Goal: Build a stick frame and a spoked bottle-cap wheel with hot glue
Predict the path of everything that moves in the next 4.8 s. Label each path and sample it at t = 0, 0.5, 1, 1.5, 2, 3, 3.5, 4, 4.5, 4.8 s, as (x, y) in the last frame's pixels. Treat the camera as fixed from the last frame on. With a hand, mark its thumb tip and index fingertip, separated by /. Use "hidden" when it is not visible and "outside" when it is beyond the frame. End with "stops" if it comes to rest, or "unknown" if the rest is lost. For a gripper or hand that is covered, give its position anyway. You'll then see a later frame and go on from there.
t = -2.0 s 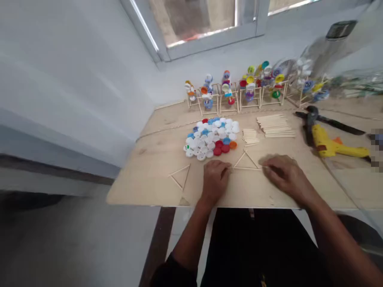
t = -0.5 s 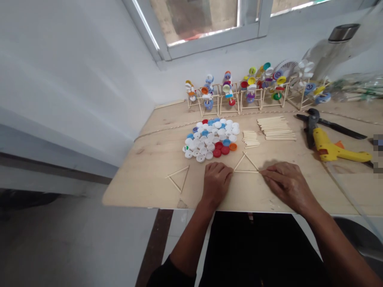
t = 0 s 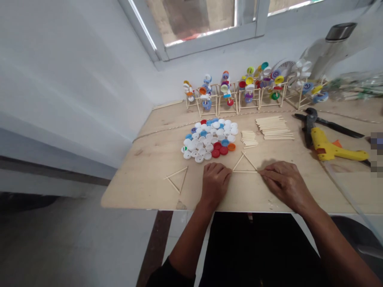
wooden stick triangle: (244, 166) (247, 166) (247, 169) (236, 176) (220, 185) stops
wooden stick triangle: (178, 179) (178, 179) (178, 179) (178, 179) (178, 179) (180, 181) (180, 180) (178, 183) (180, 182) (181, 187)
left hand: (230, 172)/(232, 175) (235, 174)/(238, 172) (249, 175)/(249, 177) (243, 185)/(248, 183) (204, 188)/(211, 189) (177, 174)/(178, 175) (176, 188)/(178, 189) (164, 189)/(166, 181) (165, 187)/(169, 186) (166, 187)/(170, 187)
right hand: (264, 177)/(258, 175) (272, 171)/(265, 166) (275, 170)/(269, 164) (273, 171)/(268, 165) (272, 171)/(268, 166) (273, 172)/(270, 165) (273, 172)/(270, 166) (272, 171)/(269, 165) (248, 184)/(243, 174) (238, 187)/(233, 179)

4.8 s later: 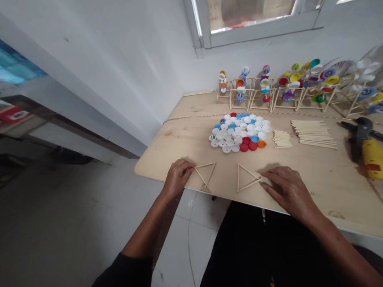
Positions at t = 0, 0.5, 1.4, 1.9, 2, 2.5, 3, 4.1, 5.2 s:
wooden stick triangle: (246, 179) (239, 176) (233, 173) (232, 173) (232, 173) (235, 171) stops
wooden stick triangle: (206, 172) (203, 170) (193, 165) stops
red bottle cap: (253, 146) (253, 146) (253, 146) (253, 146) (253, 146) (253, 146) (253, 146) (256, 147) (279, 172)
orange bottle cap: (262, 143) (262, 143) (262, 143) (262, 143) (262, 143) (262, 143) (262, 143) (263, 144) (289, 168)
left hand: (193, 168)/(196, 169) (191, 166)/(193, 167) (180, 162)/(183, 162) (181, 162)/(182, 163) (181, 162)/(182, 160) (211, 169)/(210, 171) (243, 152)/(246, 151) (256, 150)/(255, 149) (280, 178)/(279, 172)
right hand: (265, 185)/(260, 176) (252, 179)/(251, 177) (247, 175)/(245, 175) (244, 174)/(243, 175) (244, 175)/(243, 176) (303, 179)/(298, 175) (304, 182)/(302, 177) (270, 149)/(268, 147) (287, 172)/(287, 168)

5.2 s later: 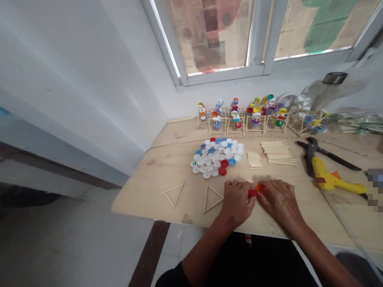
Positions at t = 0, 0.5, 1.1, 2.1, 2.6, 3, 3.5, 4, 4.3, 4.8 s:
left hand: (254, 198)/(253, 193) (255, 199)/(253, 194) (253, 196)/(250, 185) (252, 203)/(252, 188) (251, 203)/(254, 190) (248, 222)/(244, 190) (222, 200)/(226, 172) (246, 206)/(247, 190) (252, 201)/(252, 185) (250, 200)/(250, 185)
right hand: (259, 192)/(259, 187) (262, 193)/(261, 188) (261, 193)/(260, 186) (263, 200)/(260, 192) (270, 203)/(267, 188) (245, 259)/(234, 206) (236, 239)/(229, 189) (268, 198)/(266, 188) (262, 201)/(260, 187) (258, 199)/(256, 188)

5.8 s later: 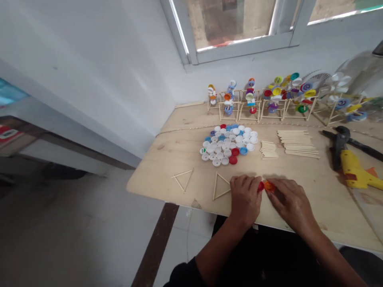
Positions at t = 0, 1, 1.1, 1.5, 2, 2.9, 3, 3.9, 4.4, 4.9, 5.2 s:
red bottle cap: (261, 187) (243, 160) stops
orange bottle cap: (269, 186) (254, 161) stops
thin wooden stick: hidden hidden hidden hidden (293, 158) (274, 191) (272, 191) (269, 190) stops
thin wooden stick: hidden hidden hidden hidden (296, 155) (277, 191) (275, 191) (272, 191) (300, 157) (302, 159) (303, 160)
left hand: (260, 191)/(263, 180) (243, 172)/(247, 163) (243, 178)/(248, 169) (245, 195)/(253, 189) (246, 203)/(255, 195) (273, 199)/(270, 187) (274, 197)/(268, 188) (275, 192)/(267, 192) (271, 193)/(265, 191) stops
right hand: (269, 192)/(267, 182) (263, 164)/(259, 159) (278, 162)/(274, 157) (300, 156)/(297, 157) (297, 160)/(297, 162) (271, 183)/(272, 184) (269, 184)/(271, 184) (268, 185)/(268, 186) (300, 158)/(297, 159) (299, 150)/(298, 151) (297, 152)/(297, 154)

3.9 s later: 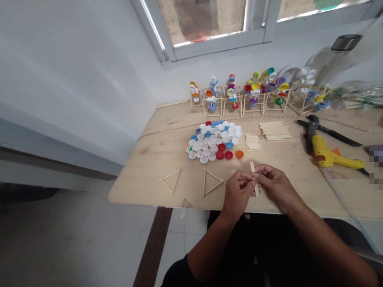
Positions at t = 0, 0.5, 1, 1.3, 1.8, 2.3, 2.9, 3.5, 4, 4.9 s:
thin wooden stick: (254, 179) (252, 177) (252, 179) (252, 180) (252, 179) (250, 172) (254, 178) (254, 181) (258, 186) (258, 179)
thin wooden stick: (256, 179) (279, 146) (280, 147) (281, 147) stops
thin wooden stick: hidden hidden hidden hidden (275, 136) (255, 174) (256, 178) (257, 181) (260, 186) (258, 183)
left hand: (259, 180)/(252, 181) (256, 181)/(251, 180) (254, 182)/(251, 182) (254, 183)/(252, 182) (254, 183)/(252, 182) (255, 175)/(249, 175) (259, 179)/(252, 179) (260, 182)/(254, 183) (261, 192)/(261, 191) (250, 184)/(254, 186)
right hand: (252, 174)/(253, 175) (279, 146)/(277, 148) (279, 139)/(279, 141) (277, 141)/(278, 143) (276, 137)/(278, 142) (252, 168)/(256, 170) (251, 172)/(255, 174) (252, 174)/(255, 178) (258, 182)/(263, 186) (322, 171)/(319, 167)

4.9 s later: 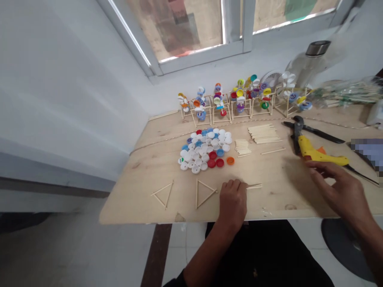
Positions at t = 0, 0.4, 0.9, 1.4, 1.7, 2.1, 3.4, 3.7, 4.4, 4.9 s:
yellow hot glue gun: (313, 154) (311, 154) (312, 155) (303, 177) (296, 194) (295, 199) (296, 199) (294, 201) stops
left hand: (243, 190)/(247, 192) (244, 190)/(247, 191) (245, 191)/(248, 193) (246, 189)/(249, 190) (246, 187)/(249, 186) (249, 189)/(251, 188) (241, 193)/(244, 188) (251, 190)/(251, 188) (250, 187)/(252, 189) (249, 187)/(252, 190)
right hand: (309, 172)/(307, 167) (322, 165)/(320, 153) (318, 162)/(316, 150) unknown

